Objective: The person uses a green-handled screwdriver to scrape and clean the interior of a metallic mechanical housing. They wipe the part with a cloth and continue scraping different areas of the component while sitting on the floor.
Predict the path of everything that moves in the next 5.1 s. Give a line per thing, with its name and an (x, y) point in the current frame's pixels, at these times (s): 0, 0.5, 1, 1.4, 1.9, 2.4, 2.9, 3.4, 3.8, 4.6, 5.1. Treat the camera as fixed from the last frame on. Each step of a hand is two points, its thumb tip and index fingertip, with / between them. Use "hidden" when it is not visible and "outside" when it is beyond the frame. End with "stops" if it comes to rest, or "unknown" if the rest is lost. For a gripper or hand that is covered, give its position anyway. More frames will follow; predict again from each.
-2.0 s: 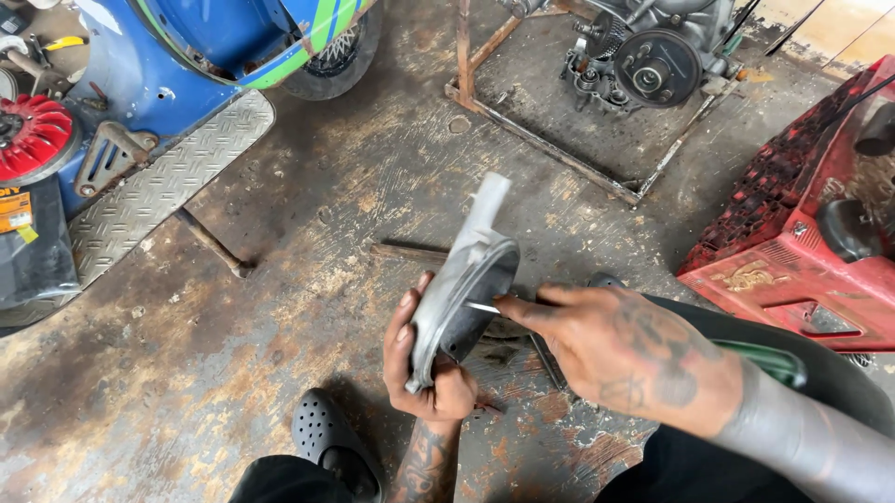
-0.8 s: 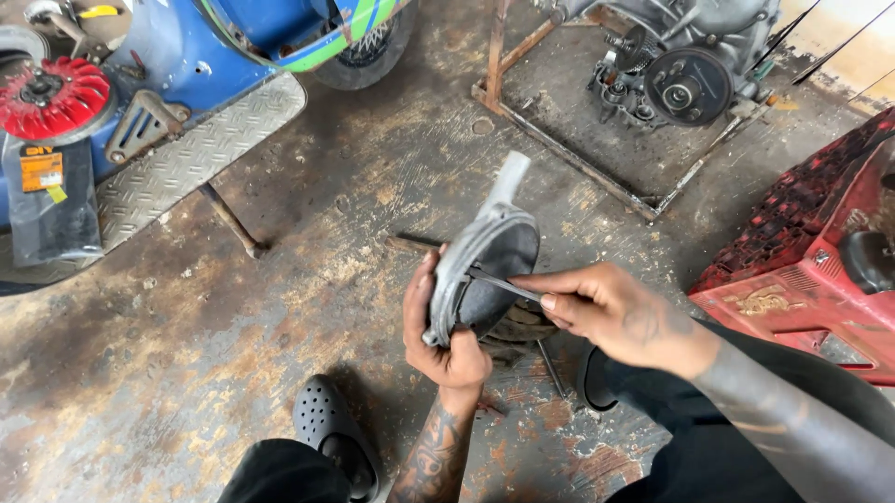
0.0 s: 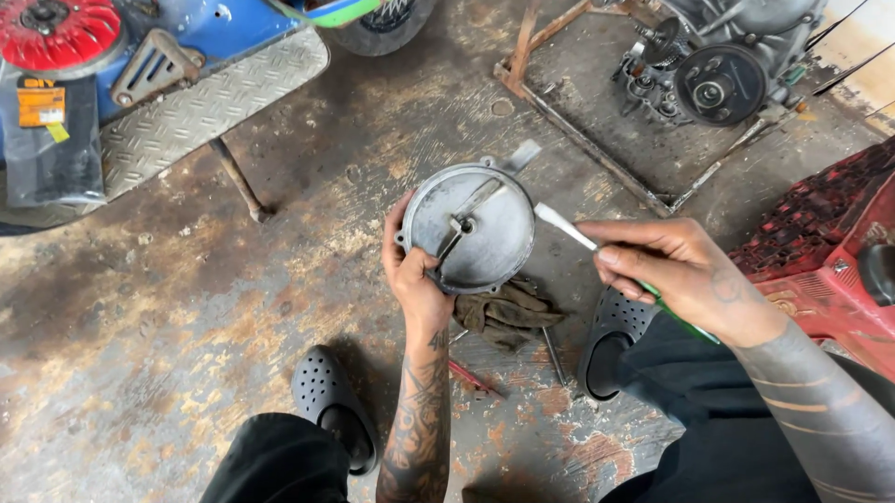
green-handled flat screwdriver: (593, 247) (612, 254) (620, 249) (633, 245) (644, 242) (614, 247) (589, 231) (522, 294) (494, 272) (507, 297) (507, 289)
round metal housing with spout: (468, 228) (425, 270) (418, 289) (388, 291) stops
dirty olive-brown rag: (506, 310) (506, 310) (506, 310) (506, 310) (470, 249) (536, 340) (541, 459) outside (283, 355) (353, 360) (356, 395)
left hand: (434, 267)/(413, 195) (399, 274)/(395, 257) (398, 302)/(387, 287) (411, 293)/(386, 289) (475, 300)/(474, 292) (503, 246)/(516, 233) (526, 219)/(519, 181) (493, 285)/(466, 297) (464, 265)/(464, 282) (473, 311)/(465, 313) (465, 294)/(469, 298)
right hand: (608, 259)/(577, 231) (621, 264)/(596, 234) (629, 256)/(601, 229) (644, 253)/(620, 224) (655, 257)/(632, 224) (627, 261)/(602, 232) (608, 246)/(582, 218) (537, 302)/(521, 287) (513, 277)/(495, 265) (521, 301)/(506, 290) (526, 296)/(499, 281)

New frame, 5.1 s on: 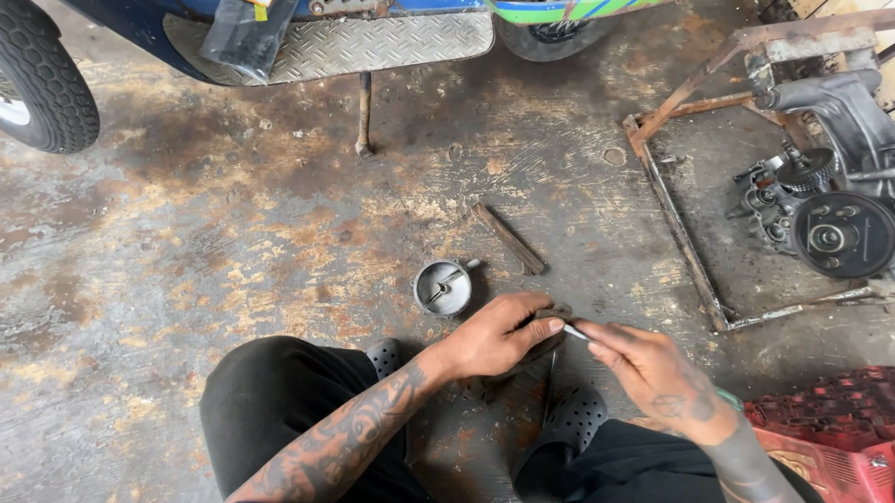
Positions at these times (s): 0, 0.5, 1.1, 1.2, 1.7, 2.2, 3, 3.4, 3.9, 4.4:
green-handled flat screwdriver: (580, 335) (585, 331) (571, 316) (566, 315) (588, 304) (571, 302) (570, 297) (585, 289) (586, 287) (566, 294)
dirty olive-brown rag: (515, 366) (536, 341) (836, 229) outside (885, 245) (573, 223) (619, 200) (886, 153) outside (839, 205)
left hand: (557, 322)/(553, 326) (555, 312)/(537, 322) (531, 270)/(539, 281) (526, 266)/(533, 283) (524, 271)/(528, 280) (553, 275)/(543, 295) (543, 273)/(530, 284) (531, 261)/(528, 274) (528, 270)/(533, 277) (531, 280)/(534, 290)
right hand: (595, 350)/(576, 324) (599, 350)/(585, 323) (586, 326)/(565, 312) (582, 324)/(563, 309) (602, 313)/(583, 287) (583, 314)/(567, 287) (582, 306)/(563, 280) (594, 296)/(578, 259) (601, 299)/(581, 265) (583, 309)/(566, 278)

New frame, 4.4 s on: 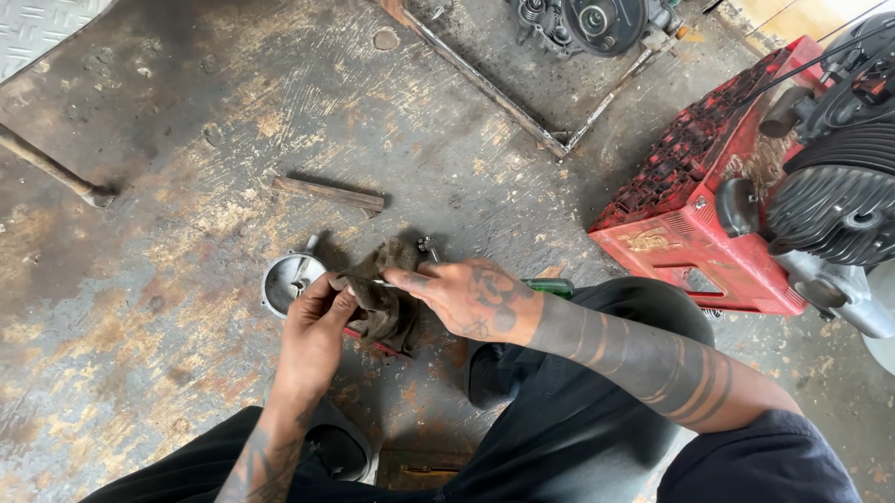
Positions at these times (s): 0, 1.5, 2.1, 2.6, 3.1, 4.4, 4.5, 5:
green-handled flat screwdriver: (390, 285) (411, 300) (416, 282) (426, 288) (414, 296) (421, 290) (418, 289) (415, 284)
left hand: (353, 289)/(364, 294) (370, 298)/(372, 324) (345, 286)/(369, 293) (344, 279)/(370, 287) (374, 300)/(381, 303) (361, 296)/(353, 303) (355, 296)/(353, 293) (329, 281)/(339, 276)
right hand: (416, 288)/(379, 268) (428, 299)/(402, 293) (432, 286)/(407, 270) (446, 292)/(414, 275) (433, 291)/(406, 290) (442, 294)/(419, 284) (437, 291)/(415, 284) (431, 293)/(410, 270)

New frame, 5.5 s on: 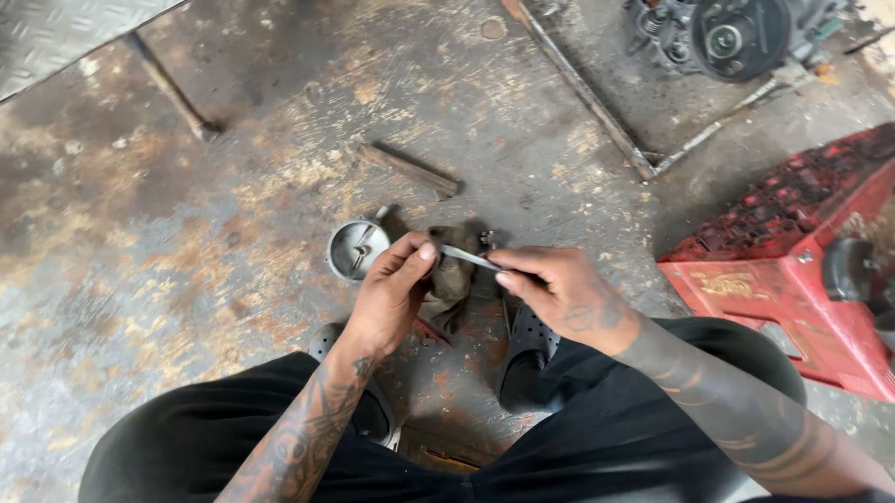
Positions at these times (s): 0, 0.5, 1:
green-handled flat screwdriver: (492, 265) (469, 265) (498, 254)
dirty olive-brown rag: (449, 277) (434, 280) (442, 307)
left hand: (427, 248)/(437, 253) (395, 231)/(395, 234) (413, 241)/(413, 253)
right hand: (508, 274)/(486, 250) (479, 284)/(469, 257) (547, 273)/(521, 233)

